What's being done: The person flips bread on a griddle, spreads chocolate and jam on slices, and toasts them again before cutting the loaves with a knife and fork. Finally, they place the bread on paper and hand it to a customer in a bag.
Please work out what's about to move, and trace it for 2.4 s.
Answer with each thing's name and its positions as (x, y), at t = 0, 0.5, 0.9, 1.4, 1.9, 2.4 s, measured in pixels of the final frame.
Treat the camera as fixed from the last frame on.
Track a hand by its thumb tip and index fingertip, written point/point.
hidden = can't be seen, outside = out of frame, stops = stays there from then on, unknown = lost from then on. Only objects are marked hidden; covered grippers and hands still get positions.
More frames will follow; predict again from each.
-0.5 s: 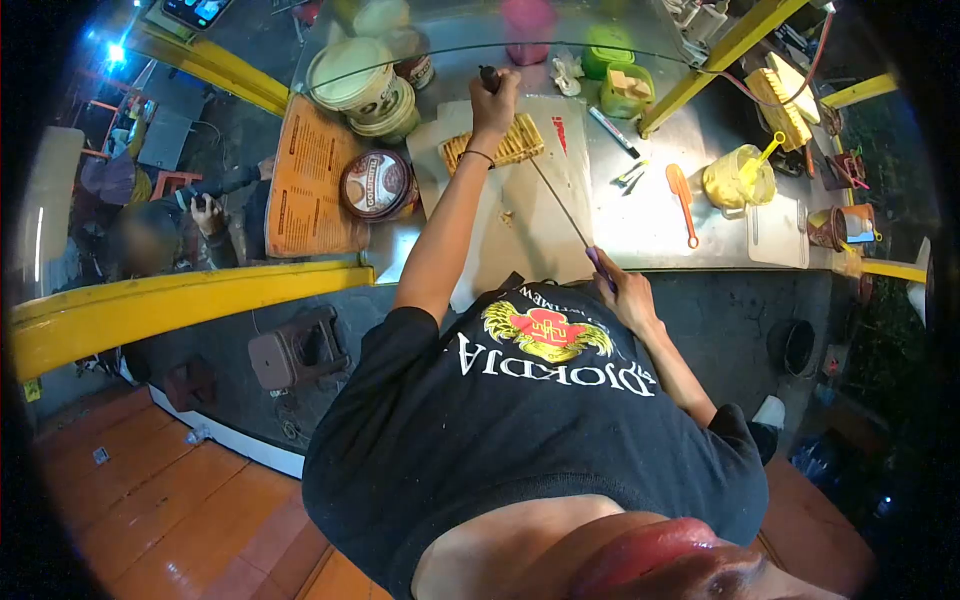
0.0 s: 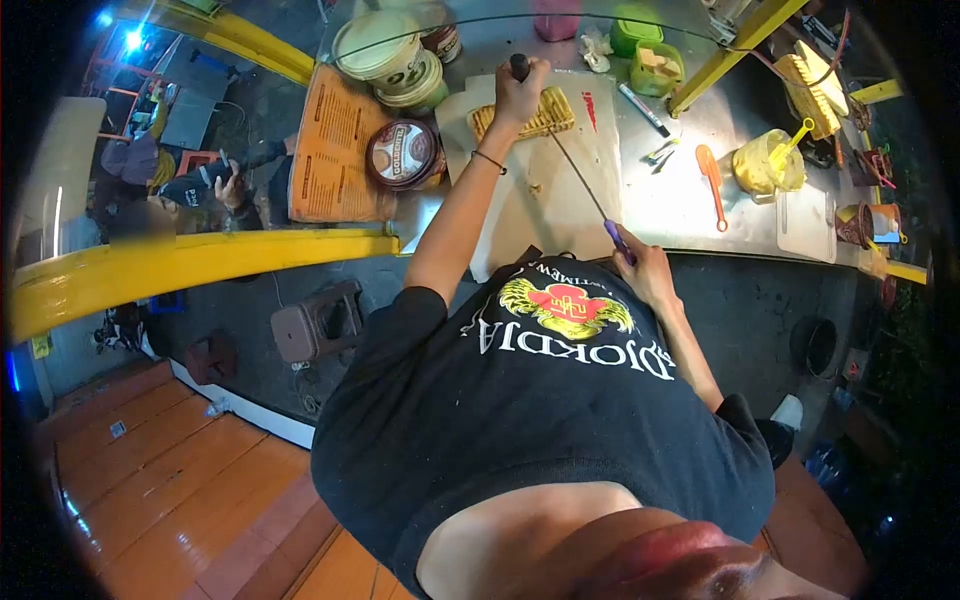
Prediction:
long knife with purple handle: (591, 195) (553, 153) (547, 151) (538, 140) (567, 174) (532, 140)
right hand: (614, 247)/(612, 216) (567, 178)/(568, 173) (560, 187)/(561, 173) (552, 175)/(555, 154) (591, 233)/(591, 210) (549, 177)/(549, 156)

